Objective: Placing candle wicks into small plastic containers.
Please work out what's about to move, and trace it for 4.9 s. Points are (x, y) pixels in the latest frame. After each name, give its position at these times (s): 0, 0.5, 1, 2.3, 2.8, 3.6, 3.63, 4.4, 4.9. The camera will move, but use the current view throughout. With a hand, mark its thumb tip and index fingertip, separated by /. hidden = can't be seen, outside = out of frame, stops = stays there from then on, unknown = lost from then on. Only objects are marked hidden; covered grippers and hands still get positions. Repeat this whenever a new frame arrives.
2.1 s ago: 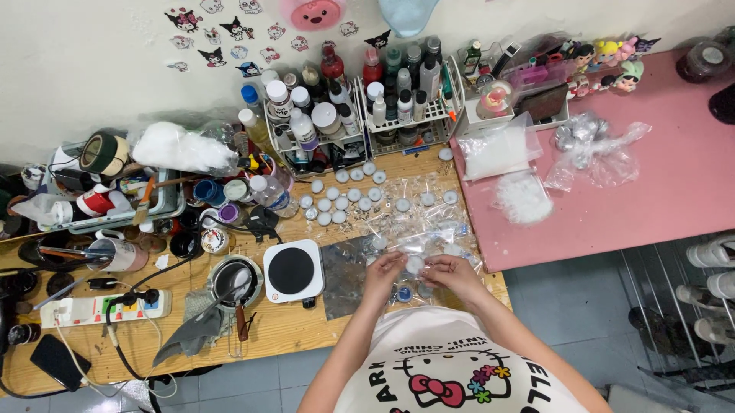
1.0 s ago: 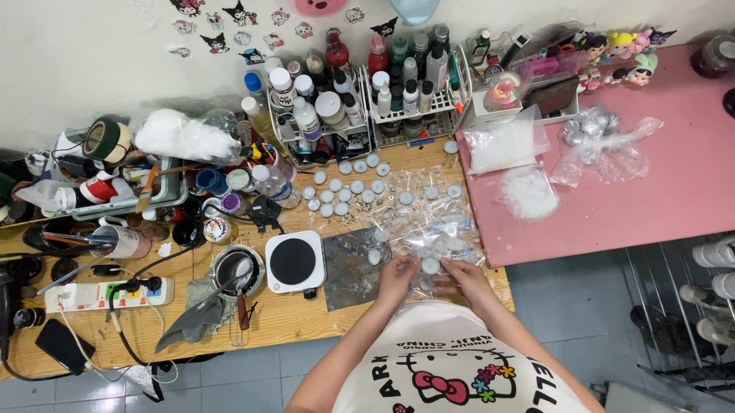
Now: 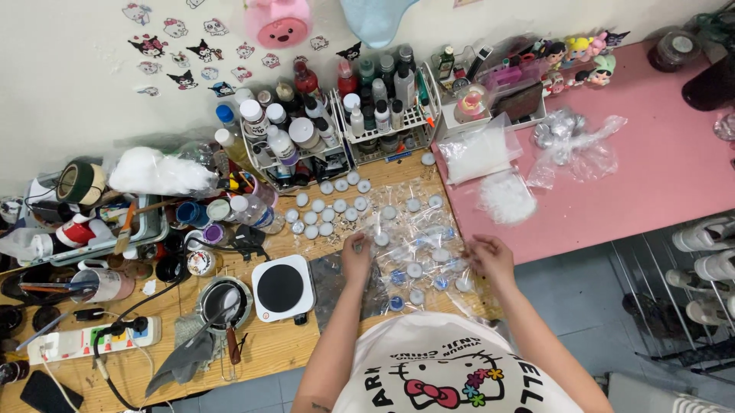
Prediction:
small clear plastic bag: hidden hidden hidden hidden (497, 199) (405, 223) (404, 226) (422, 238) (412, 253)
left hand: (369, 240)/(363, 236) (382, 263)/(380, 256) (404, 271)/(407, 267) (394, 250)/(402, 250) (372, 257)/(378, 255) (378, 259)/(385, 257) (379, 259)/(386, 257) (417, 260)/(421, 255) (417, 266)/(408, 241)
right hand: (474, 243)/(473, 237) (490, 224)/(491, 215) (497, 223)/(498, 218) (428, 242)/(431, 216) (497, 203)/(507, 193) (413, 216)/(415, 203) (416, 213)/(418, 202) (443, 233)/(436, 218) (420, 252)/(421, 247)

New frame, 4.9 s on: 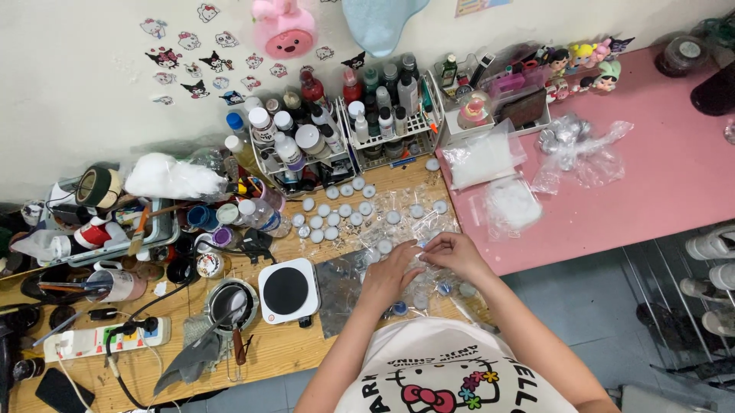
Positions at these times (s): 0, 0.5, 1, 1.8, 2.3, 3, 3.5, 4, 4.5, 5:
white tealight candle in metal cup: (440, 208) (440, 208) (440, 208) (432, 196) (413, 209) (402, 233) (401, 231) (401, 232) (404, 246) (420, 251)
small clear plastic bag: (418, 257) (410, 260) (405, 260) (394, 256) (380, 238) (396, 244) (399, 243) (399, 244) (404, 242) (412, 243)
left hand: (422, 270)/(413, 245) (406, 263)/(403, 249) (406, 267)/(399, 261) (387, 261)/(382, 260) (372, 237)/(370, 228) (393, 247)/(389, 226) (396, 252)/(391, 228) (393, 252)/(392, 234) (394, 254)/(395, 239) (413, 259)/(388, 220)
right hand: (426, 256)/(427, 251) (419, 253)/(420, 247) (415, 255)/(412, 248) (435, 210)/(433, 198) (413, 225)/(418, 194) (401, 250)/(405, 226) (399, 246)/(401, 221) (402, 243)/(410, 224) (414, 241)/(433, 200) (424, 238)/(420, 239)

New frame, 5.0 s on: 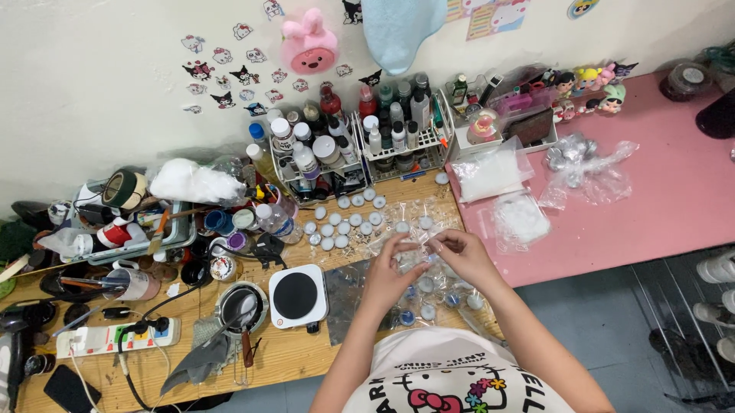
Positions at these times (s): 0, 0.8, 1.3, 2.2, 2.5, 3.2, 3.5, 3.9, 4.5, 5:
small clear plastic bag: (423, 249) (424, 250) (426, 253) (428, 271) (416, 277) stops
left hand: (424, 264)/(401, 226) (412, 250)/(414, 240) (409, 251)/(414, 251) (427, 265)/(428, 249) (417, 266)/(418, 257) (410, 257)/(412, 259) (405, 253)/(407, 251) (414, 264)/(414, 253) (416, 265)/(417, 255) (410, 258)/(410, 254)
right hand: (434, 245)/(430, 246) (443, 242)/(440, 241) (448, 250)/(443, 234) (435, 268)/(430, 257) (426, 273)/(420, 263) (424, 272)/(419, 267) (428, 270)/(422, 265) (426, 273)/(421, 264) stops

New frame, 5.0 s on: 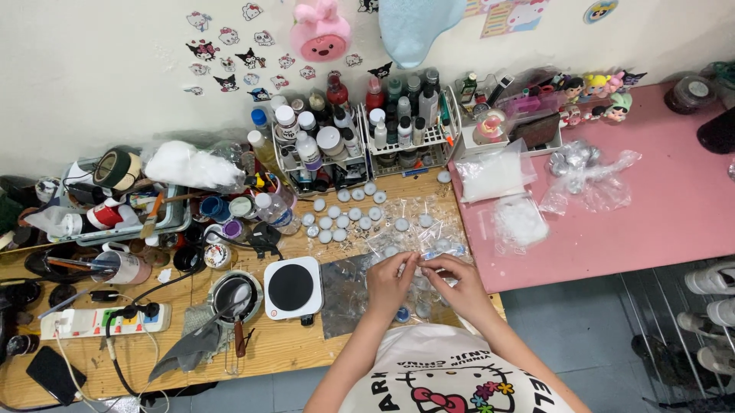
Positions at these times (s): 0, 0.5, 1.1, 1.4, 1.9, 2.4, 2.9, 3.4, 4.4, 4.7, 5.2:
white tealight candle in metal cup: hidden hidden hidden (432, 269) (429, 279) (431, 270) (428, 267) (435, 256) (444, 240) (438, 251) (430, 260)
small clear plastic bag: (418, 274) (423, 277) (420, 272) (432, 265) (433, 271) (433, 259) (432, 259) (435, 250) (437, 243) (434, 254) (427, 258)
left hand: (415, 257)/(415, 253) (423, 263)/(424, 256) (415, 254)/(420, 254) (359, 236)/(368, 240) (428, 271)/(423, 252) (418, 254)/(421, 247) (418, 256)/(422, 248) (413, 255)/(423, 250) (417, 258)/(428, 260) (412, 257)/(421, 255) (401, 253)/(404, 245)
right hand: (427, 275)/(422, 266) (433, 272)/(427, 263) (429, 271)/(424, 263) (445, 266)/(440, 259) (454, 256)/(450, 250) (460, 251)/(456, 241) (462, 250)/(453, 242) (466, 261)/(451, 249) (441, 273)/(439, 265) (433, 286)/(434, 260) (446, 260)/(444, 257)

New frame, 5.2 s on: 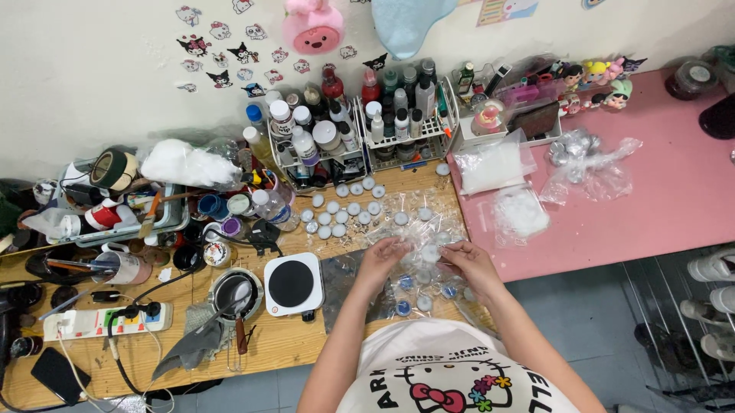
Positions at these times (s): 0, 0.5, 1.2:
white tealight candle in metal cup: (430, 254) (429, 266) (423, 278)
small clear plastic bag: (427, 252) (427, 265) (422, 276)
left hand: (401, 248)/(403, 239) (407, 266)/(406, 256) (393, 266)/(399, 264)
right hand: (446, 253)/(444, 250) (444, 267)/(443, 266) (435, 224)/(441, 225)

